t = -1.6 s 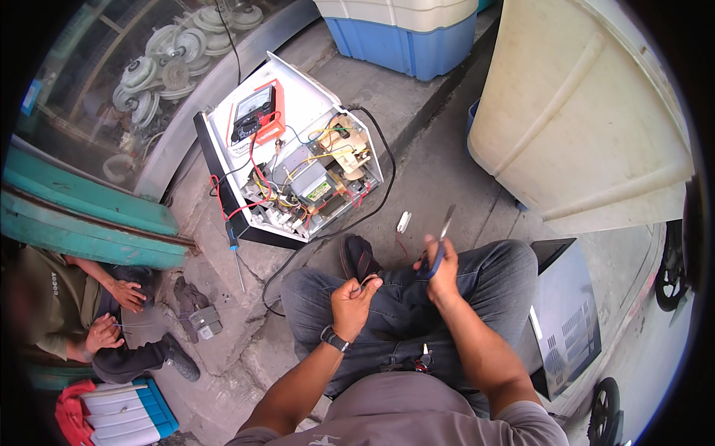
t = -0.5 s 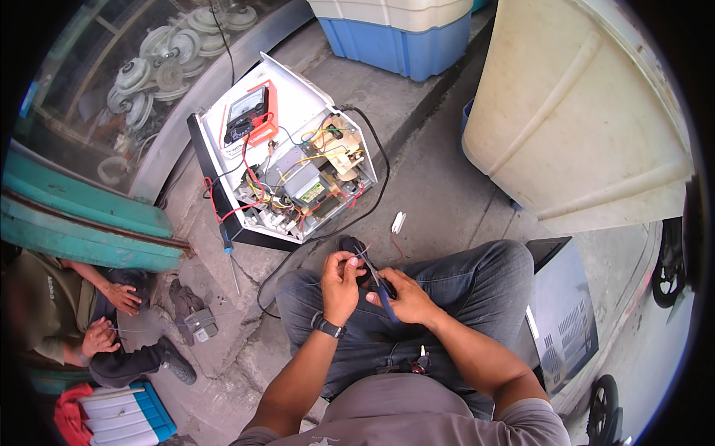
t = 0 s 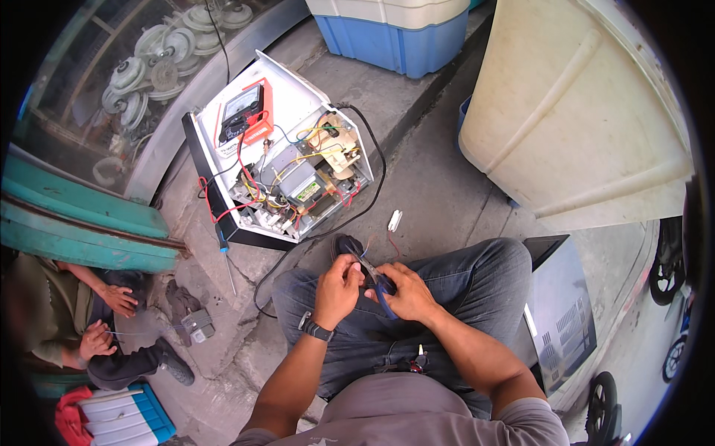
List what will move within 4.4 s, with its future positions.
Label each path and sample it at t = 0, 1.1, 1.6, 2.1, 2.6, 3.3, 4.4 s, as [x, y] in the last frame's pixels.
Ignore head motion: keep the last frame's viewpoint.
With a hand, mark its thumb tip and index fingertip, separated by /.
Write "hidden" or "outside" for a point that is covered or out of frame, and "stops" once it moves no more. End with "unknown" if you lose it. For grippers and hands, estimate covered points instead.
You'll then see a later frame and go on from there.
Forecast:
short piece of thin wire: [363, 255] [355, 279] [364, 268] [369, 276] [370, 278] [372, 275] [360, 264]
left hand: [357, 263]/[356, 264] [367, 286]/[353, 290] [363, 270]/[364, 271] [368, 280]/[362, 276] [379, 276]/[355, 286] [379, 276]/[355, 291] [358, 267]/[338, 237]
right hand: [368, 296]/[377, 274] [365, 309]/[375, 292] [369, 294]/[380, 278] [374, 302]/[382, 281] [371, 296]/[383, 280] [374, 290]/[382, 276] [367, 297]/[371, 282]

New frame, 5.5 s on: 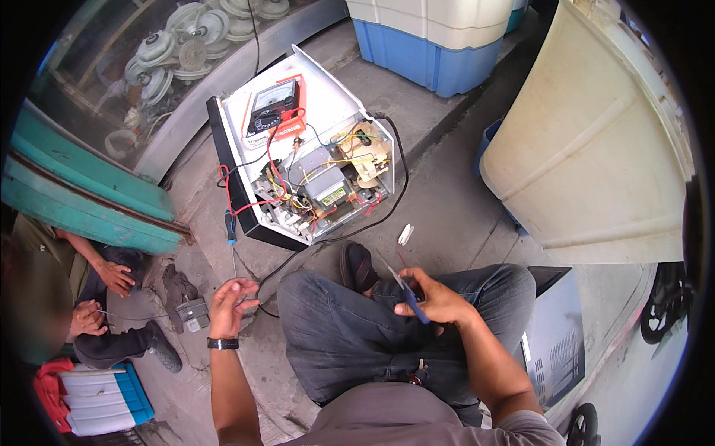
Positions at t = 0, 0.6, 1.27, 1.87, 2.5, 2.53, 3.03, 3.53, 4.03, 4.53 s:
blue-handled scissors: [406, 290] [407, 213] [404, 145] stops
short piece of thin wire: [238, 285] [316, 324] [389, 283] [390, 299] [388, 285] stops
left hand: [236, 286]/[245, 280] [313, 321]/[317, 317] [390, 298]/[393, 289] [389, 302]/[394, 301] [388, 291]/[395, 293] stops
right hand: [397, 311]/[401, 273] [401, 148]/[409, 131] [399, 286]/[394, 281] [393, 296]/[391, 297] [396, 287]/[394, 289] stops

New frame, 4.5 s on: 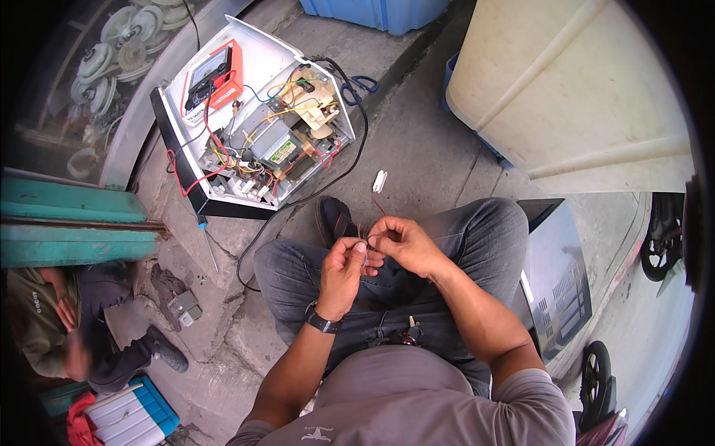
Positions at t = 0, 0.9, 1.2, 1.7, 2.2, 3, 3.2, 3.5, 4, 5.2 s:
left hand: [361, 243]/[368, 246] [359, 240]/[365, 241] [364, 243]/[362, 240] [352, 238]/[349, 235] stops
right hand: [371, 241]/[371, 241] [374, 237]/[372, 237] [375, 237]/[373, 236] [368, 243]/[362, 229] [370, 234]/[362, 223] [372, 234]/[361, 230] [365, 241]/[356, 227] [372, 233]/[361, 227] [371, 239]/[360, 234] [365, 249]/[355, 229]

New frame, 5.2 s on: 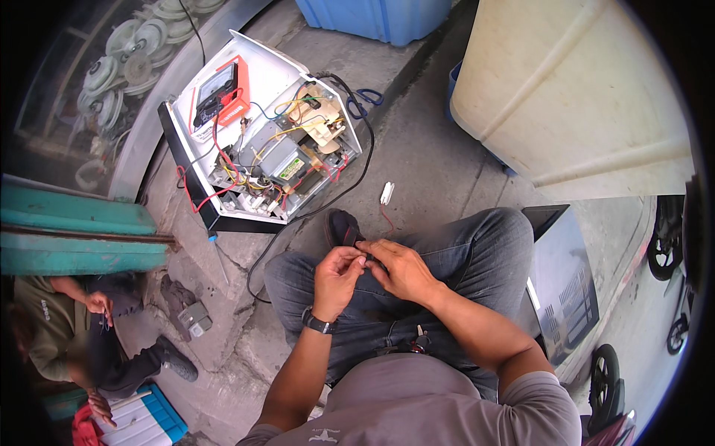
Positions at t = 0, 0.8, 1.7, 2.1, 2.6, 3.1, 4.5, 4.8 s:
right hand: [373, 262]/[363, 242] [380, 248]/[370, 245] [374, 256]/[368, 248] [372, 259]/[366, 246] [373, 255]/[367, 242] [375, 260]/[365, 242] [374, 261]/[368, 256] [371, 263]/[362, 249]

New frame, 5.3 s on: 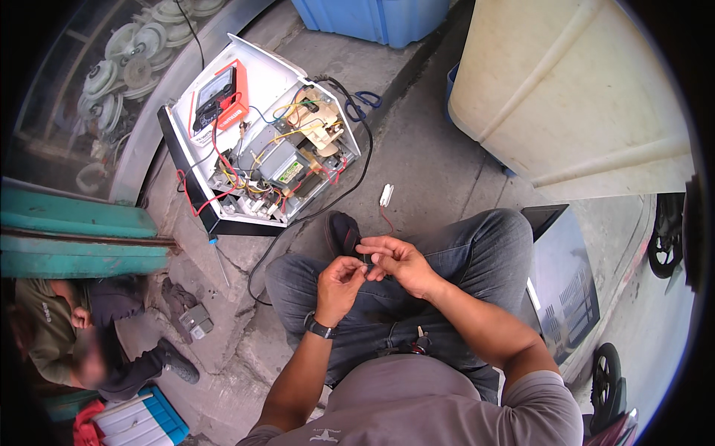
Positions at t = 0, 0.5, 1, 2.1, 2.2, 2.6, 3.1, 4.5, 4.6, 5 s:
left hand: [365, 268]/[363, 265] [368, 268]/[366, 265] [364, 267]/[363, 260] [361, 266]/[361, 261] [361, 266]/[360, 260] [363, 265]/[361, 259] [363, 264]/[361, 258] [270, 252]/[264, 247] [341, 263]/[334, 250] [360, 256]/[359, 254]

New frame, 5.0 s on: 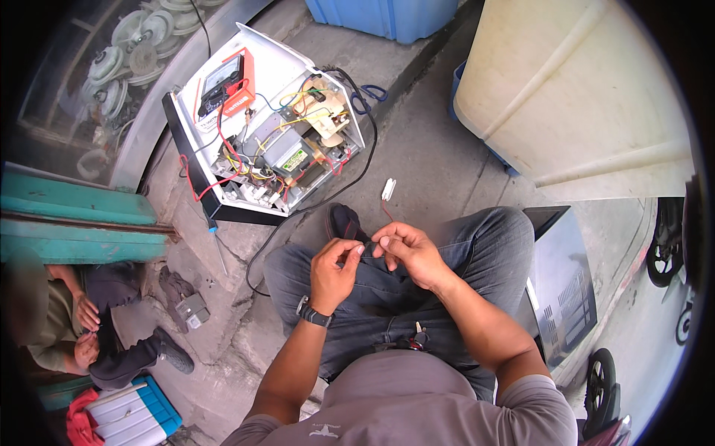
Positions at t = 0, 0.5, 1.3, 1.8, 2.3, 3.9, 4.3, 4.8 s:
short piece of thin wire: [368, 243] [367, 244] [363, 247] [366, 249] [367, 250] [376, 239] [402, 221] hidden
left hand: [360, 248]/[359, 246] [358, 248]/[357, 246] [361, 250]/[359, 246] [362, 254]/[361, 251] [363, 254]/[363, 252] [368, 246]/[368, 243] [378, 232]/[374, 219] [388, 204]/[379, 202]
right hand: [381, 245]/[374, 240] [380, 245]/[372, 236] [376, 248]/[369, 239] [375, 254]/[368, 238] [372, 254]/[366, 241] [387, 238]/[389, 242] [409, 225]/[411, 223] [403, 226]/[401, 229]

